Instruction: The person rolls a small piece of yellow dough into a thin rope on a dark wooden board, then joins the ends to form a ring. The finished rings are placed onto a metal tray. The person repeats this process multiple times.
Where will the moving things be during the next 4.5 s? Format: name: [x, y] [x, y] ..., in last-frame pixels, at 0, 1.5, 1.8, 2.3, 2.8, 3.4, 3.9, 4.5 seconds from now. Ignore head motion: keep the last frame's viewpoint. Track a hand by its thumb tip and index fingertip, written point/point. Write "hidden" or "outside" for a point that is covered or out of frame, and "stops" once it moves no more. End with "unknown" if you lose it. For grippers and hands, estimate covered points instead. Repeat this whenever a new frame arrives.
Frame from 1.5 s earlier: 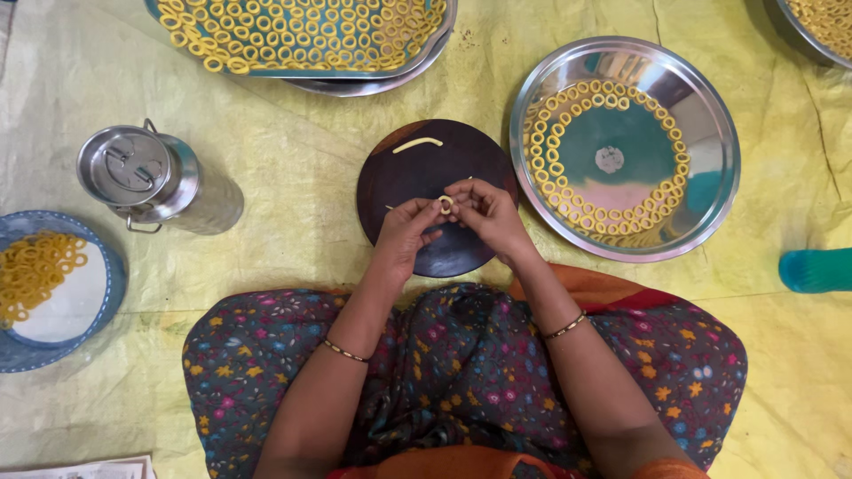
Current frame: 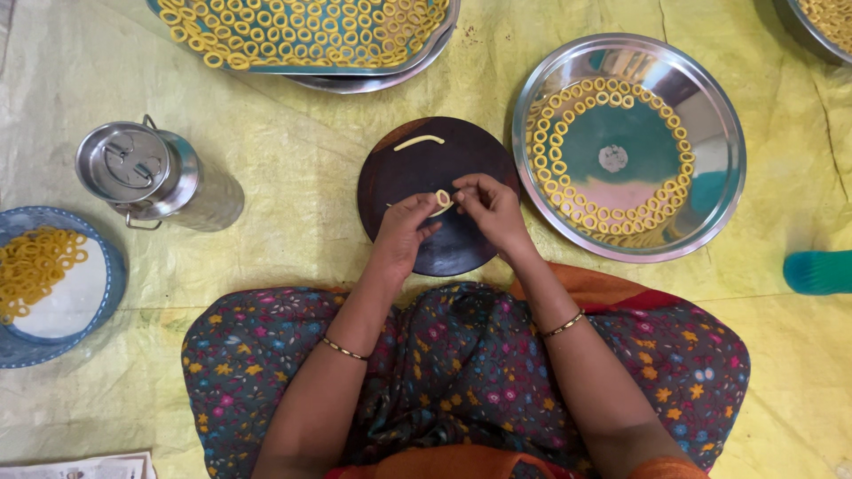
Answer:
yellow dough ring: [443, 198] [457, 193] [475, 181] [595, 170] [581, 181] stops
thin yellow dough rope: [437, 212] [440, 208] [450, 205] [451, 206] [455, 203] [456, 209] stops
left hand: [431, 199]/[440, 200] [447, 207]/[451, 202] [442, 201]/[445, 194] [438, 204]/[442, 202] [446, 208]/[448, 205] [446, 208]/[448, 206] [418, 193]/[420, 192] [422, 189]/[422, 187]
right hand: [461, 197]/[455, 186] [465, 194]/[461, 190] [483, 182]/[481, 181] [600, 166]/[601, 160] [588, 181]/[587, 174] [597, 179]/[585, 176] [591, 155]/[593, 144] [480, 186]/[471, 173]

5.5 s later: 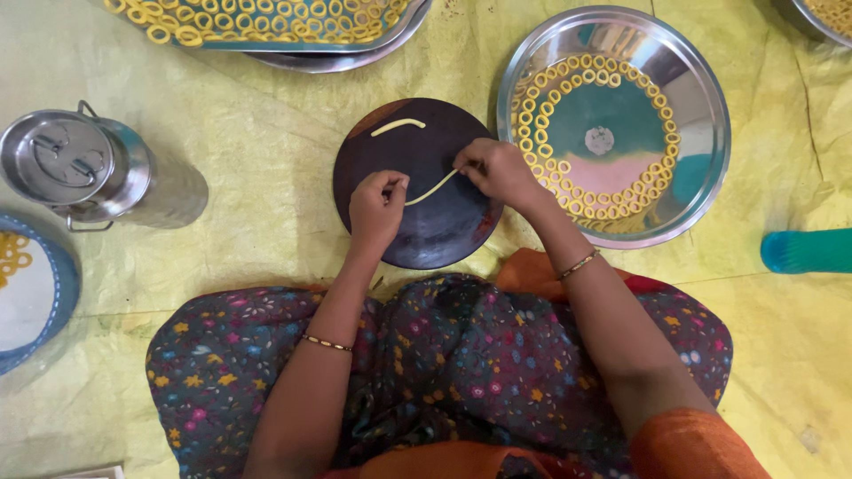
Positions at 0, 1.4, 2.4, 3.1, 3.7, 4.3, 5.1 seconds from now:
thin yellow dough rope: [426, 196] [422, 196] [425, 196] [425, 192] [419, 172] hidden hidden
left hand: [405, 179]/[404, 178] [407, 183]/[406, 180] [404, 181]/[404, 176] [415, 191]/[427, 186] [415, 180]/[417, 183] [423, 185]/[423, 180] [417, 187]/[423, 193]
right hand: [465, 169]/[459, 163] [475, 166]/[474, 157] [464, 178]/[460, 167] [453, 185]/[447, 177] [452, 184]/[440, 175] [436, 184]/[434, 161] [428, 189]/[418, 178]

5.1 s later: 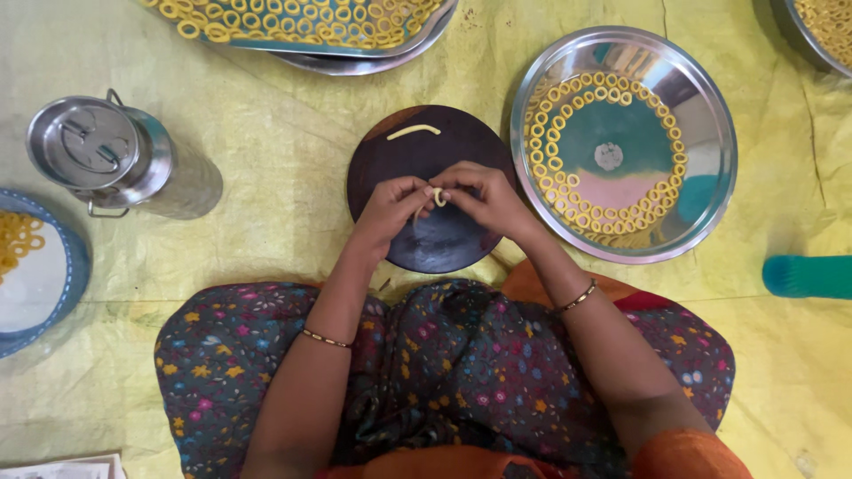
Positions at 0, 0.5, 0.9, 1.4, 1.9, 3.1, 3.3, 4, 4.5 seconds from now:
yellow dough ring: [439, 197] [439, 197] [454, 190] [447, 207] [454, 223] [440, 224] [439, 214] [427, 209] [423, 195]
left hand: [431, 190]/[437, 196] [433, 194]/[435, 200] [428, 205]/[420, 179] [450, 210]/[445, 196] [458, 233]/[455, 228] [432, 221]/[443, 220] [430, 213]/[440, 211] [423, 194]/[428, 209] [412, 188]/[423, 194]
right hand: [443, 192]/[434, 181] [443, 199]/[441, 193] [457, 187]/[455, 171] [456, 208]/[450, 184] [468, 226]/[464, 204] [472, 212]/[468, 198] [464, 213]/[460, 202] [456, 202]/[453, 191] [451, 207]/[450, 195]

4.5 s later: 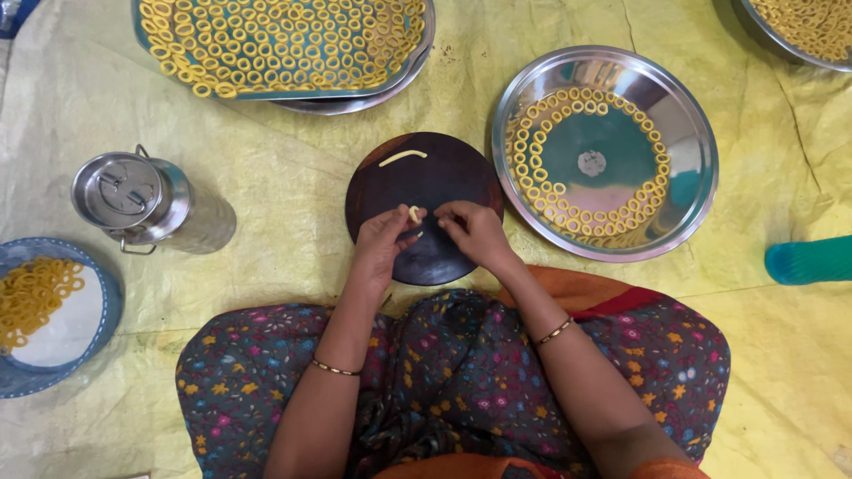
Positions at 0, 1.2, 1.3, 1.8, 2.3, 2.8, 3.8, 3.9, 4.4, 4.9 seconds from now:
left hand: [404, 209]/[416, 214] [405, 211]/[416, 214] [409, 210]/[415, 219] [409, 214]/[416, 223] [413, 215]/[419, 223] [422, 230]/[424, 219] [420, 220]/[425, 219] [420, 222]/[425, 217] [412, 209]/[419, 226] [413, 212]/[411, 227]
right hand: [442, 222]/[440, 212] [437, 233]/[436, 224] [436, 234]/[436, 225] [437, 235]/[436, 225] [436, 236]/[437, 227] [436, 237]/[437, 227] [437, 235]/[437, 227] [441, 231]/[438, 221] [426, 241]/[416, 217] [425, 236]/[419, 222]

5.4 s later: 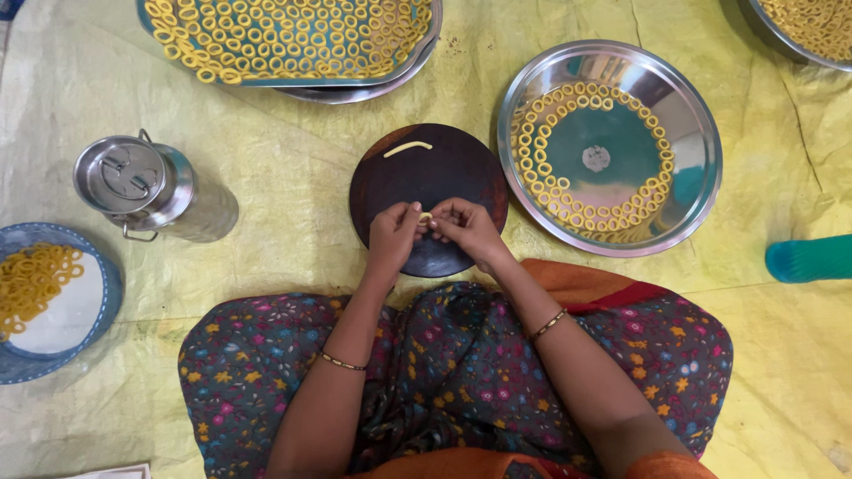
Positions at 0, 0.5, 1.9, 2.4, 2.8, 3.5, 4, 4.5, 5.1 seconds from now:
thin yellow dough rope: hidden hidden [410, 240] [410, 240] [410, 240] [407, 243] [416, 224] [438, 226] [465, 212]
yellow dough ring: [425, 217] [443, 209] [587, 197] [586, 195] [579, 193] stops
left hand: [417, 204]/[426, 219] [413, 204]/[427, 210] [413, 212]/[412, 209] [395, 207]/[398, 206] [368, 199]/[371, 199] [379, 195]/[374, 194] [393, 200]/[390, 197] [436, 202]/[453, 210] [448, 223]/[453, 224]
right hand: [434, 222]/[431, 217] [452, 209]/[451, 205] [590, 195]/[588, 195] [592, 191]/[593, 188] [586, 162]/[591, 158] [428, 239]/[423, 228] [444, 219]/[439, 214] [447, 215]/[445, 206] [486, 203]/[483, 194]

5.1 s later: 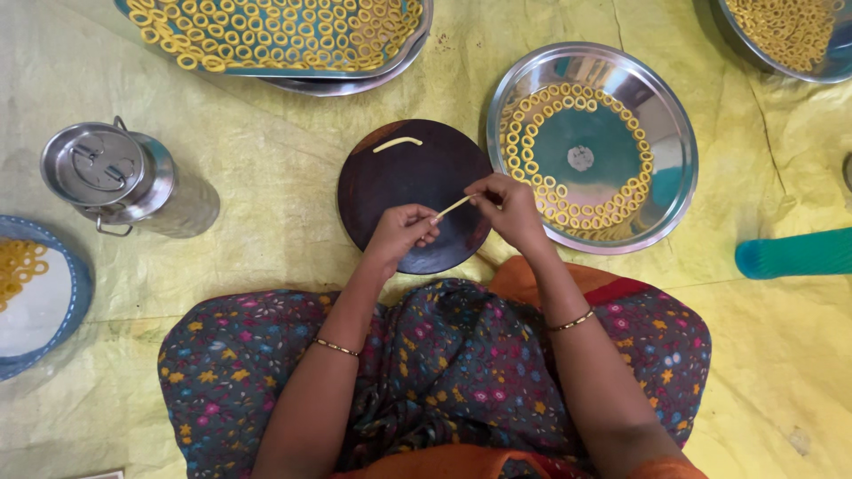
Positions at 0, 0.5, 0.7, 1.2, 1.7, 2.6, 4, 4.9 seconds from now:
thin yellow dough rope: [450, 208] [432, 203] [431, 206] [432, 210] [429, 207] [431, 217] [429, 215] [423, 211]
left hand: [434, 219]/[438, 220] [425, 206]/[427, 208] [429, 210]/[431, 206] [429, 213]/[430, 210] [424, 207]/[428, 206] [422, 215]/[425, 218] [426, 210]/[424, 207] [419, 208]/[422, 211]
right hand: [474, 199]/[471, 190] [452, 210]/[450, 203] [443, 213]/[442, 196] [441, 214]/[441, 189] [441, 202]/[444, 186] [433, 222]/[432, 211] [438, 209]/[433, 192] [445, 202]/[443, 183]

